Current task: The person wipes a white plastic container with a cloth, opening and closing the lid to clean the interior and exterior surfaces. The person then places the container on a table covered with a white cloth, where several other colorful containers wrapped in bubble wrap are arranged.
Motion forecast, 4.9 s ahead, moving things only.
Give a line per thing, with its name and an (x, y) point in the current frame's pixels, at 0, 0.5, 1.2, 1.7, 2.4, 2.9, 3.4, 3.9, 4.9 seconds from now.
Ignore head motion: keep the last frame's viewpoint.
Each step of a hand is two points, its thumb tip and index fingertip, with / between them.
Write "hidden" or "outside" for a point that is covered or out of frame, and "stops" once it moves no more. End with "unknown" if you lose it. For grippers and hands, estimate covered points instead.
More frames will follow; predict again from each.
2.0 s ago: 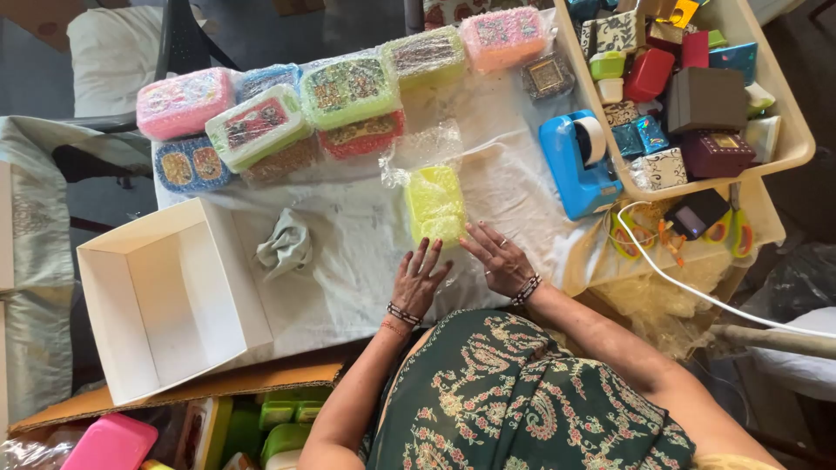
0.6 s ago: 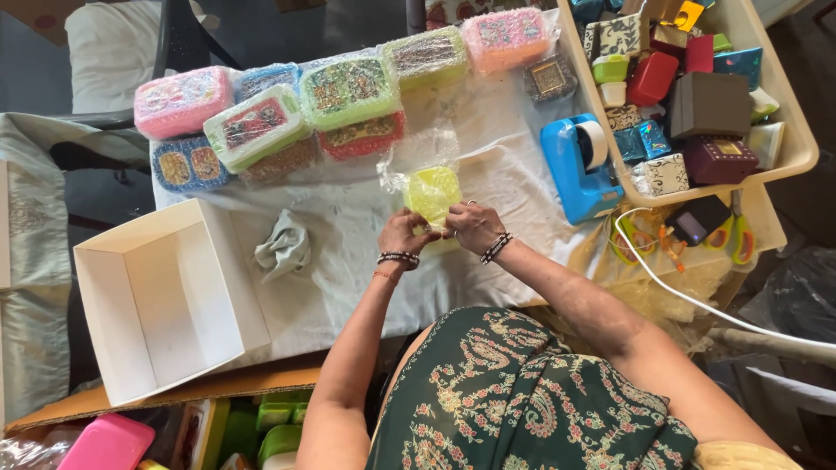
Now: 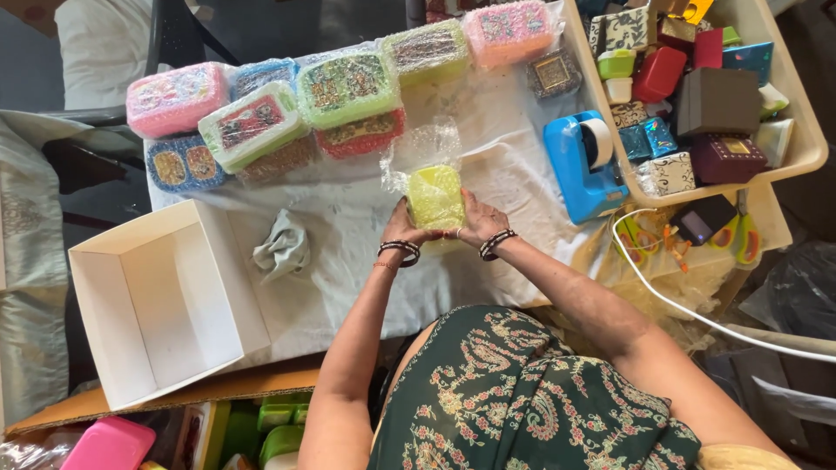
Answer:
yellow plastic container in bubble wrap: (435, 198) (436, 199) (433, 201) (436, 205) (435, 197) (439, 202) (445, 213) stops
left hand: (443, 234)/(414, 196) (440, 235)/(404, 199) (431, 235)/(422, 228) (432, 234)/(402, 202) (433, 229)/(407, 207) (434, 224)/(409, 206) (438, 230)/(414, 210) (442, 230)/(435, 227) (446, 236)/(440, 235)
right hand: (446, 235)/(465, 184) (447, 231)/(467, 191) (445, 235)/(464, 193) (445, 237)/(465, 196) (437, 231)/(467, 193) (446, 224)/(471, 200) (457, 241)/(475, 211) (455, 240)/(479, 213) (614, 169)/(620, 172)

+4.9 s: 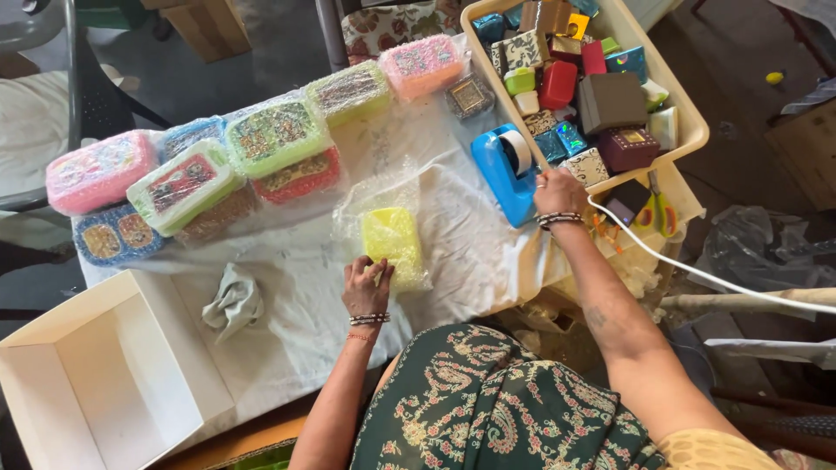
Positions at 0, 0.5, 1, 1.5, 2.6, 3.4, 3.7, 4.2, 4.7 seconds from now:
right hand: (536, 176)/(542, 177) (532, 175)/(538, 182) (548, 201)/(549, 207) (543, 201)/(547, 214) (426, 251)/(428, 253) (387, 260)/(390, 253) (381, 269)/(383, 264) (388, 280)/(393, 266) (406, 264)/(421, 244)

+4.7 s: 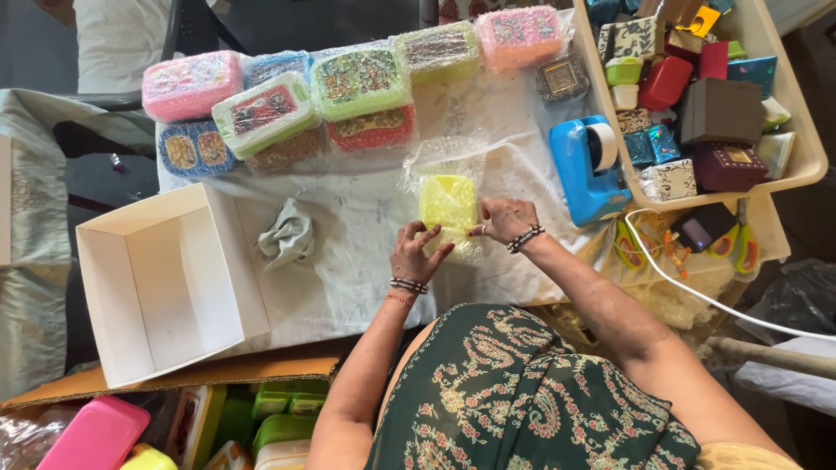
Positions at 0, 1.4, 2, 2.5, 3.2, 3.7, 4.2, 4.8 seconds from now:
yellow plastic container in bubble wrap: (448, 210) (429, 204) (483, 215) (500, 228) (454, 219) (446, 222) (463, 204) (463, 209)
left hand: (451, 246)/(439, 229) (411, 228)/(411, 217) (406, 225)/(402, 214) (407, 218)/(410, 207) (442, 235)/(435, 233) (438, 238)/(432, 235) (460, 236)/(436, 228) (449, 273)/(436, 256)
right hand: (470, 234)/(488, 219) (518, 223)/(528, 196) (513, 235)/(515, 211) (536, 219)/(532, 195) (525, 266)/(510, 226) (505, 358)/(470, 338) (475, 246)/(461, 215) (473, 244)/(459, 216)

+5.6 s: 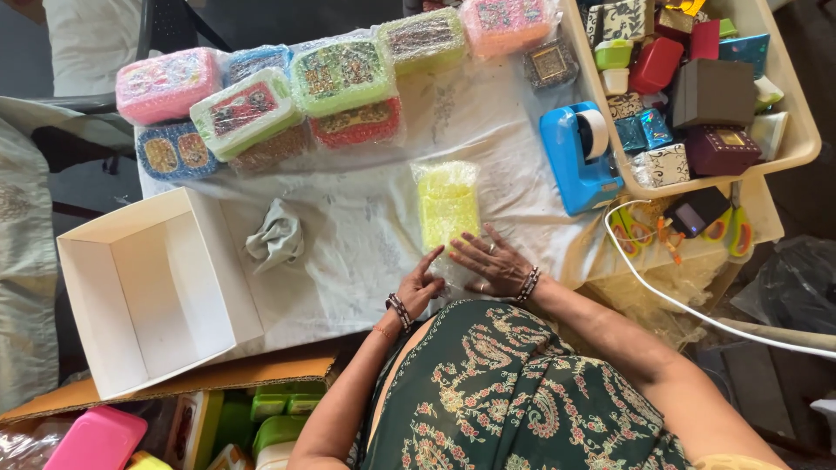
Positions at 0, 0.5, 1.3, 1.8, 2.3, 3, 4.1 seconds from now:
left hand: (441, 281)/(435, 243) (435, 279)/(444, 265) (439, 261)/(443, 247) (451, 243)/(441, 235) (449, 235)/(425, 213) (451, 235)/(416, 203) (453, 223)/(426, 198)
right hand: (464, 285)/(449, 251) (485, 278)/(444, 259) (468, 261)/(449, 249) (452, 244)/(466, 204) (454, 239)/(470, 196) (457, 235)/(480, 201) (459, 228)/(481, 207)

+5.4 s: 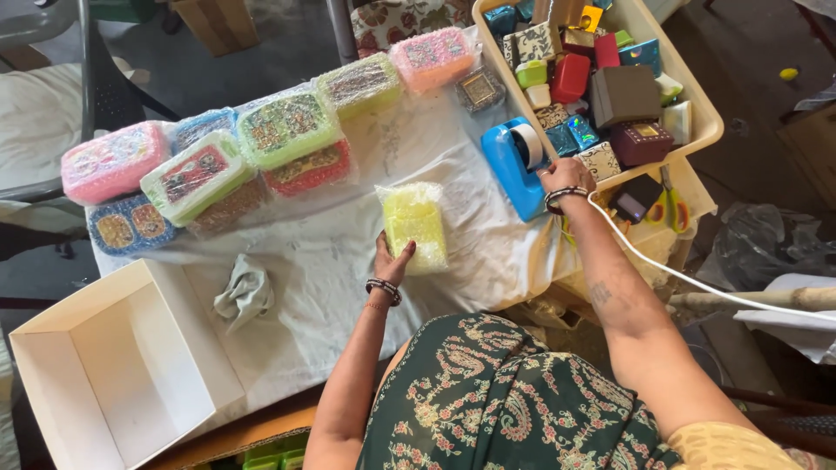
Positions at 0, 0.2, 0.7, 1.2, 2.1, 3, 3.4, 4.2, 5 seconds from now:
yellow plastic container in bubble wrap: (414, 230) (415, 231) (415, 232) (415, 231) (415, 228) (413, 231) (410, 231) (443, 212) (438, 216)
left hand: (414, 243)/(386, 228) (414, 243)/(386, 229) (414, 245)/(385, 231) (414, 246)/(385, 231) (411, 247)/(386, 230) (416, 252)/(386, 232) (409, 243)/(389, 236) (422, 266)/(408, 249) (388, 257)/(379, 246)
right hand: (540, 171)/(552, 172) (544, 166)/(550, 176) (563, 200)/(564, 212) (560, 211)/(569, 210) (416, 255)/(424, 242) (434, 228)/(433, 217) (423, 284)/(417, 244) (481, 204)/(482, 188) (466, 211)/(480, 189)

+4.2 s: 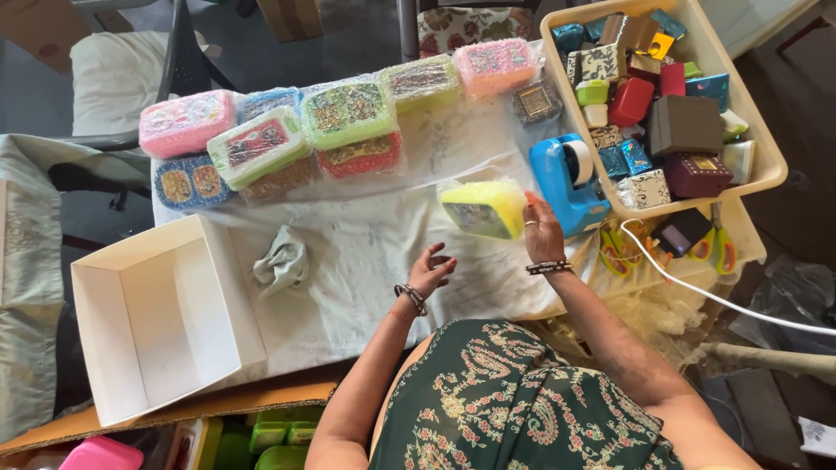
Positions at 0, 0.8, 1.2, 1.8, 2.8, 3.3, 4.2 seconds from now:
yellow plastic container in bubble wrap: (483, 210) (476, 215) (462, 233) (456, 230) (456, 230) (465, 225) (459, 234)
left hand: (453, 261)/(441, 244) (422, 249)/(413, 237) (430, 230)/(422, 212) (451, 226)/(450, 197) (449, 224)/(435, 196) (457, 241)/(437, 204) (451, 244)/(412, 211)
right hand: (524, 206)/(526, 191) (505, 212)/(522, 194) (481, 228)/(494, 197) (450, 241)/(457, 200) (456, 238)/(465, 200) (473, 237)/(502, 195) (481, 227)/(503, 201)

